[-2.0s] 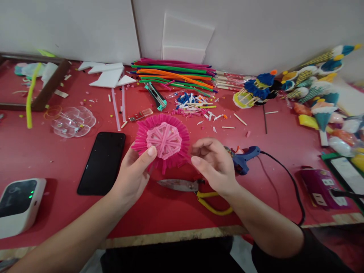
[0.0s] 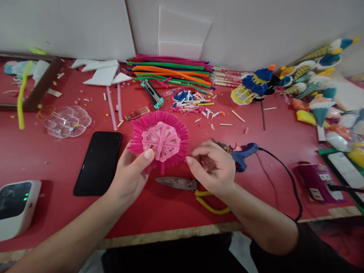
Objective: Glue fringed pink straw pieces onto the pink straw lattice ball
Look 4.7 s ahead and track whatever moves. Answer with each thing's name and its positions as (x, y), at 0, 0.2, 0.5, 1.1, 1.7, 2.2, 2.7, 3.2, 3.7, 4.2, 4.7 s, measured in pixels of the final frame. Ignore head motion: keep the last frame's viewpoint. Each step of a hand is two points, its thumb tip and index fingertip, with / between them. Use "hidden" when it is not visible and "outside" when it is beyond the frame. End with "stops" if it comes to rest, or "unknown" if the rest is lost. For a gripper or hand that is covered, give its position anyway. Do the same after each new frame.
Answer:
pink fringed lattice ornament: (160, 140) (160, 140) (159, 141) (159, 140) (159, 141) (160, 142) (164, 145) (168, 151) (167, 150) (168, 147) (155, 134)
left hand: (156, 149)/(146, 133) (155, 148)/(147, 132) (154, 147)/(146, 135) (151, 145)/(146, 147) (151, 147)/(146, 145) (153, 148)/(151, 144) (158, 155)/(147, 136) (165, 165)/(150, 131) (161, 166)/(154, 139) (167, 163)/(161, 144) (137, 133)/(142, 136)
right hand: (187, 158)/(190, 163) (185, 160)/(188, 164) (187, 157)/(190, 165) (184, 158)/(187, 166) (181, 159)/(187, 164) (181, 161)/(188, 169) (201, 146)/(196, 155) (193, 151)/(193, 156) (192, 148)/(194, 154) (194, 148)/(195, 153) (192, 148)/(193, 155)

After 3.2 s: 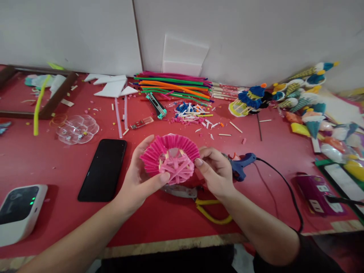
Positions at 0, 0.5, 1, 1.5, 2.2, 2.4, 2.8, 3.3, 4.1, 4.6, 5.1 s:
pink fringed lattice ornament: (172, 159) (171, 157) (172, 155) (160, 142) (163, 145) (163, 145) (160, 143) (159, 141) (143, 130) (138, 127) (144, 134)
left hand: (169, 171)/(155, 140) (166, 172)/(158, 147) (171, 170)/(164, 151) (144, 141)/(147, 144) (151, 149)/(148, 148) (150, 148)/(151, 148) (146, 146)/(152, 142) (144, 144)/(148, 140) (123, 134)/(138, 133) (118, 132)/(130, 126) (127, 137)/(135, 128)
right hand: (195, 159)/(195, 164) (194, 157)/(195, 161) (196, 156)/(197, 161) (193, 156)/(194, 163) (174, 182)/(177, 173) (180, 177)/(176, 177) (186, 168)/(182, 169) (188, 171)/(186, 175) (277, 51)/(237, 67) (246, 152)/(239, 152) (246, 173)/(241, 155)

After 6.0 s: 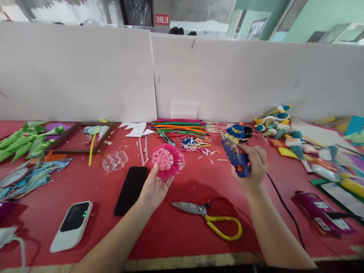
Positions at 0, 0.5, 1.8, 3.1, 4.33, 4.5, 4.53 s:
blue hot glue gun: (236, 155) (225, 164) (219, 180) (210, 178) stops
left hand: (158, 163)/(161, 157) (163, 167)/(162, 165) (167, 169)/(165, 162) (168, 166)/(168, 169) stops
right hand: (236, 158)/(234, 148) (222, 167)/(220, 158) (222, 190)/(212, 176) (214, 191)/(208, 180) (214, 188)/(212, 181) stops

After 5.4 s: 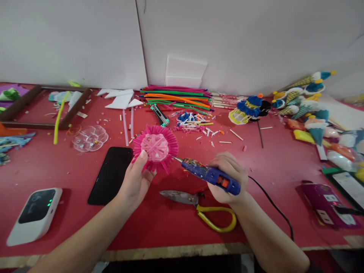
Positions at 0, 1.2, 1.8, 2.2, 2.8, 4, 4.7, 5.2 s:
pink fringed lattice ornament: (155, 148) (147, 144) (149, 143) (151, 146) (164, 152) (169, 156) stops
blue hot glue gun: (210, 175) (204, 160) (228, 167) stops
tiny pink straw piece: hidden hidden hidden hidden (191, 164) (187, 170) (186, 170) hidden
left hand: (147, 149)/(149, 152) (132, 140)/(139, 139) (135, 141)/(139, 138) (142, 145)/(144, 147) (160, 156)/(158, 156) (162, 158)/(162, 156) (163, 157)/(164, 155) (163, 158)/(165, 154)
right hand: (209, 179)/(209, 174) (212, 169)/(204, 162) (230, 163)/(217, 155) (185, 169)/(182, 175) (192, 167)/(193, 168) (187, 171)/(200, 170) (185, 172)/(199, 170) (188, 173)/(195, 169)

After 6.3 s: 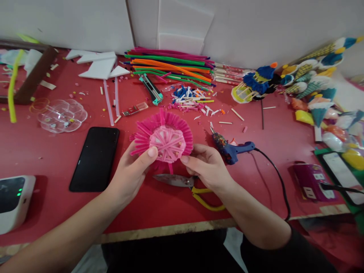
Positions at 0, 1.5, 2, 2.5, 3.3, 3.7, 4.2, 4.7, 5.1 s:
pink fringed lattice ornament: (164, 140) (173, 136) (174, 127) stops
short pink straw lengths: hidden hidden hidden hidden hidden (194, 122) (161, 162) (150, 147) (145, 145)
left hand: (158, 147)/(156, 136) (148, 144)/(152, 135) (140, 140)/(145, 130) (139, 141)/(146, 133) (148, 145)/(153, 133) (159, 155)/(165, 145) (166, 164)/(164, 167) (151, 143)/(146, 138) (146, 141)/(142, 141)
right hand: (178, 159)/(179, 156) (186, 150)/(192, 153) (187, 143)/(190, 163) (203, 122)/(198, 123) (169, 73)/(167, 74) (191, 124)/(189, 125) (170, 168)/(166, 170) (168, 75)/(164, 77) (162, 63)/(159, 66)

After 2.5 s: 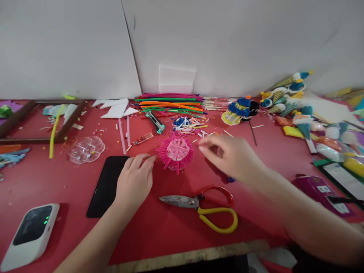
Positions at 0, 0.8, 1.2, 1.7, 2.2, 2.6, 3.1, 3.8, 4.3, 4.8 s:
short pink straw lengths: hidden hidden (192, 147) (169, 183) (160, 170) (155, 169) (169, 173) (173, 178) stops
left hand: (149, 165)/(155, 158) (157, 169)/(160, 158) (167, 177)/(171, 168) (173, 184)/(171, 187) (160, 167)/(156, 163) (156, 166)/(153, 166) (172, 179)/(167, 175) (178, 183)/(173, 177) (180, 183)/(174, 181) (178, 183)/(174, 182)
right hand: (200, 146)/(196, 147) (171, 109)/(169, 109) (190, 149)/(189, 150) (177, 188)/(173, 190) (170, 110)/(166, 112) (165, 104)/(162, 105) (168, 181)/(174, 182) (174, 189)/(179, 189) (174, 189)/(180, 189) (174, 191)/(179, 192)

